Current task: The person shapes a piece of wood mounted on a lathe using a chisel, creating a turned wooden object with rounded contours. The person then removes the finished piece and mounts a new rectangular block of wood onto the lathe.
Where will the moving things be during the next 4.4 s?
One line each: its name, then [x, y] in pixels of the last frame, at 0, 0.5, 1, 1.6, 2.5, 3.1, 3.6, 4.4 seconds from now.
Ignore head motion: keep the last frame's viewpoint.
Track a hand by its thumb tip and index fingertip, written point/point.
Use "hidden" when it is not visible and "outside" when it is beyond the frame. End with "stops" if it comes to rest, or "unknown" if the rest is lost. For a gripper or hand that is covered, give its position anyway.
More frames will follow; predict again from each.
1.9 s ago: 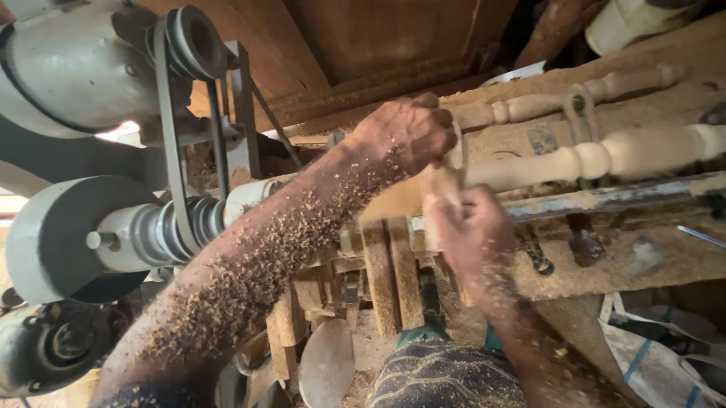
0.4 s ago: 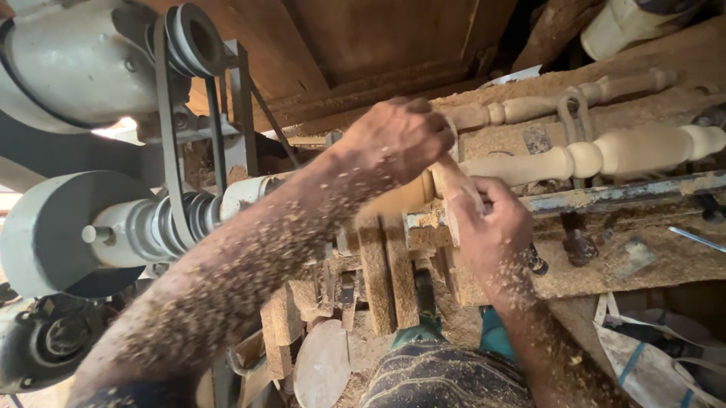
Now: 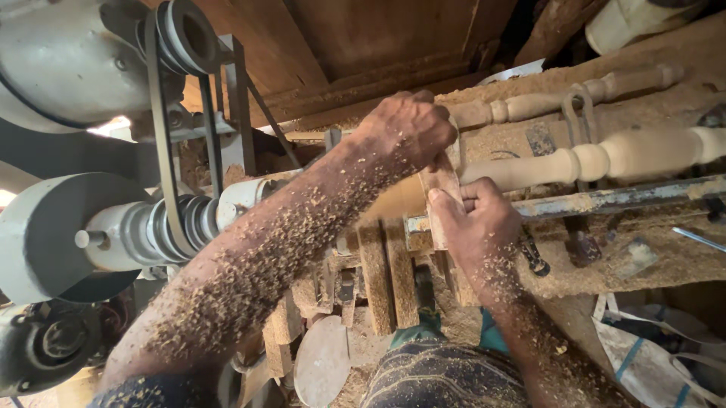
left hand: [440, 167]/[428, 151] [422, 148]/[423, 152] [423, 157]/[425, 151] [444, 168]/[437, 143] [440, 174]/[431, 150] [447, 166]/[443, 142] [449, 172]/[438, 146] [451, 162]/[448, 143]
right hand: [438, 195]/[457, 199] [444, 198]/[453, 188] [452, 198]/[456, 189] [446, 189]/[463, 191] [441, 187]/[463, 186] [447, 191]/[469, 192] [453, 189]/[472, 188] [446, 189]/[467, 197]

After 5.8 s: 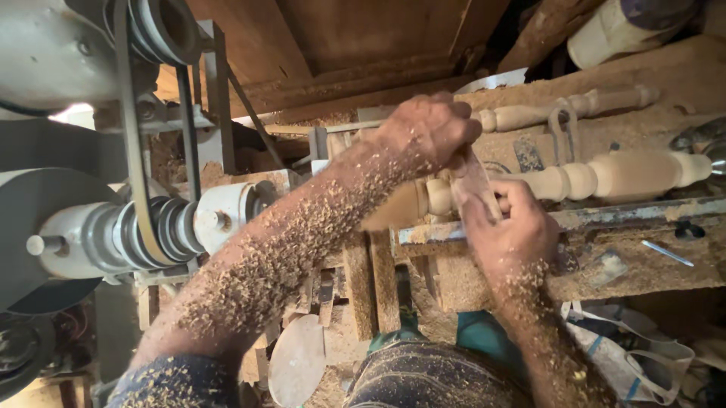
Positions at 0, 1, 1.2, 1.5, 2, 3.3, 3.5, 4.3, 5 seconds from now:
pinkish-brown sandpaper strip: [474, 185] [451, 204] [469, 202] [469, 190] [500, 193] [448, 215] [458, 209] [520, 193] [542, 182]
left hand: [463, 150]/[455, 143] [430, 162]/[435, 161] [453, 181]/[451, 166] [458, 166]/[449, 159] [480, 170]/[483, 153] [409, 184]/[409, 183] [436, 184]/[434, 173] [513, 178]/[496, 155] [516, 172]/[493, 132]
right hand: [464, 195]/[484, 188] [451, 212]/[457, 191] [460, 204]/[480, 208] [467, 195]/[490, 201] [500, 194]/[539, 191] [448, 221]/[450, 195] [458, 211]/[475, 206] [516, 202]/[540, 214] [532, 195]/[547, 198]

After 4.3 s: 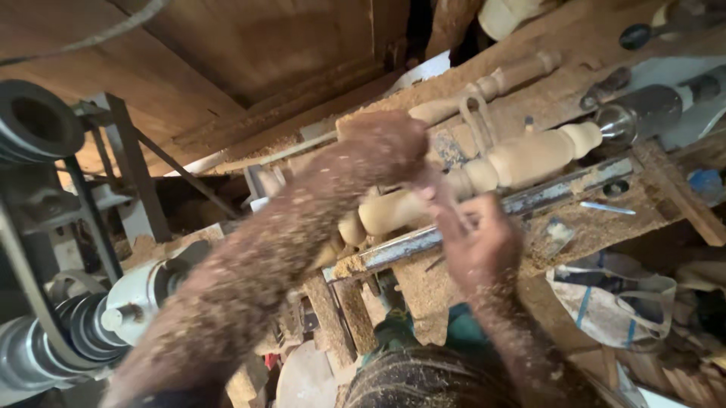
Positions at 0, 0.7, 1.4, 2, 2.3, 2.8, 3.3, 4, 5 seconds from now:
pinkish-brown sandpaper strip: [439, 193] [422, 174] [622, 207] stops
folded blue-grey sandpaper: [556, 235] [556, 235] [556, 235] [617, 225] [612, 152] [568, 136] [572, 139] [580, 149] [590, 136]
left hand: [424, 183]/[405, 162] [429, 174]/[400, 138] [382, 201]/[377, 167] [431, 162]/[414, 148] [548, 139]/[563, 99] [533, 135]/[531, 117] [541, 137]/[541, 120] [546, 139]/[553, 128] [561, 144]/[548, 127]
right hand: [435, 205]/[461, 210] [448, 194]/[464, 193] [561, 229]/[603, 212] [629, 222]/[657, 207] [606, 167]/[610, 157] [550, 151]/[566, 148] [555, 152]/[575, 151] [560, 154]/[581, 157] [569, 156]/[589, 157]

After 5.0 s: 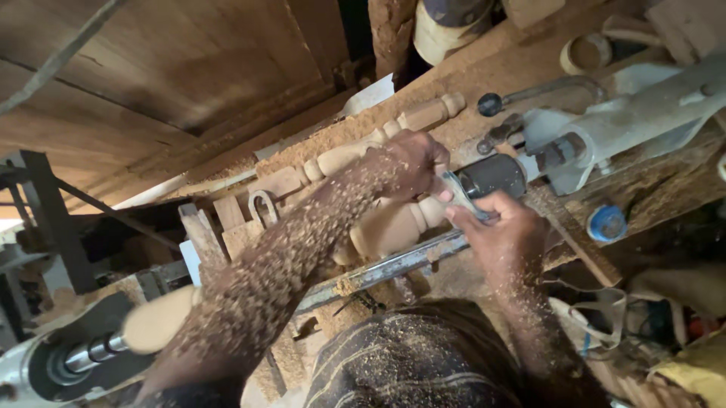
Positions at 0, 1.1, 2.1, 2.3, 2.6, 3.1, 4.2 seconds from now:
folded blue-grey sandpaper: [462, 196] [443, 200] [422, 211] [384, 230] [382, 248] [368, 265] [360, 252]
left hand: [444, 199]/[435, 180] [420, 202]/[416, 184] [398, 208]/[393, 187] [374, 213]/[371, 197] [372, 223]/[375, 216] [361, 267]/[364, 264] [299, 224]/[313, 214]
right hand: [450, 212]/[470, 212] [431, 215]/[448, 215] [403, 228]/[424, 218] [379, 236]/[399, 242] [380, 243]/[392, 234] [381, 258]/[382, 242] [374, 258]/[369, 227]

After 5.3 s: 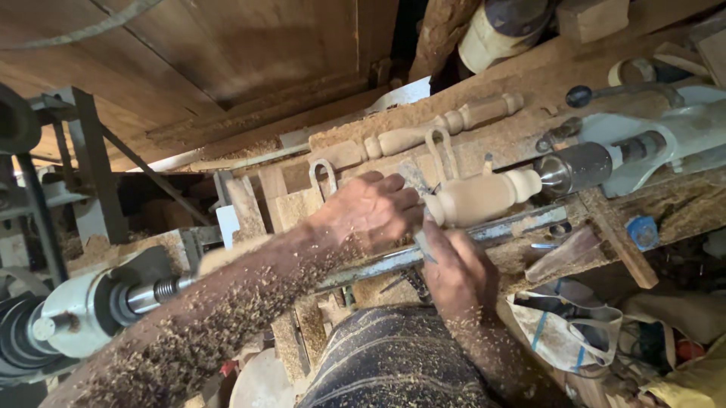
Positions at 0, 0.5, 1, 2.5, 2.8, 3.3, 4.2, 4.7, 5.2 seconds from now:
folded blue-grey sandpaper: [423, 243] [423, 233] [411, 241] [455, 213] [443, 227] [433, 240] [435, 235] [452, 232] [433, 228]
left hand: [407, 232]/[410, 226] [401, 206]/[402, 208] [390, 224]/[389, 223] [445, 184]/[442, 183] [426, 208]/[438, 205] [376, 206]/[384, 208] [417, 217]/[433, 205] [434, 204]/[441, 202] [416, 200]/[435, 202]
right hand: [428, 247]/[429, 221] [419, 235]/[423, 213] [414, 245]/[417, 218] [445, 216]/[461, 227] [445, 236]/[453, 219] [442, 247]/[438, 219] [439, 249]/[446, 218] [447, 233]/[453, 215] [438, 235]/[439, 214]

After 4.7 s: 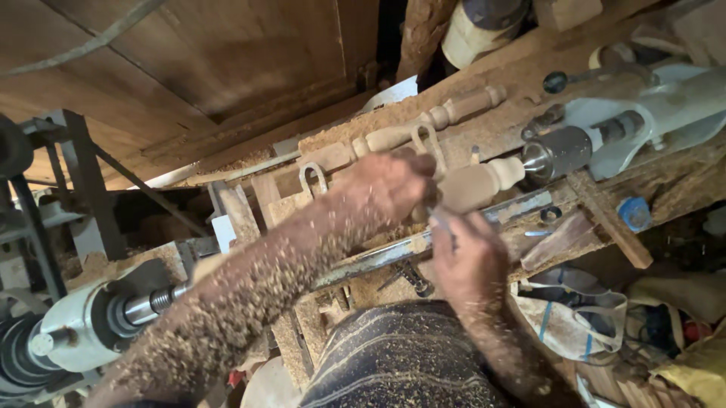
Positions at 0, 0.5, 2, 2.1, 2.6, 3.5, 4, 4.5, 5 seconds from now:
folded blue-grey sandpaper: [442, 224] [423, 221] [428, 199] [427, 205] [398, 232] [428, 217] [443, 204] [425, 206] [373, 215]
left hand: [422, 197]/[430, 195] [405, 195]/[424, 195] [416, 192]/[412, 179] [412, 193]/[414, 185] [371, 222]/[389, 214] [409, 196]/[414, 192] [422, 184]/[428, 183] [406, 192]/[406, 184] [361, 215]/[358, 200]
right hand: [438, 225]/[442, 207] [429, 228]/[428, 207] [420, 215]/[438, 212] [420, 216]/[433, 209] [415, 243]/[402, 217] [418, 221]/[439, 231] [442, 211]/[450, 217] [421, 217]/[435, 218] [364, 232]/[389, 235]

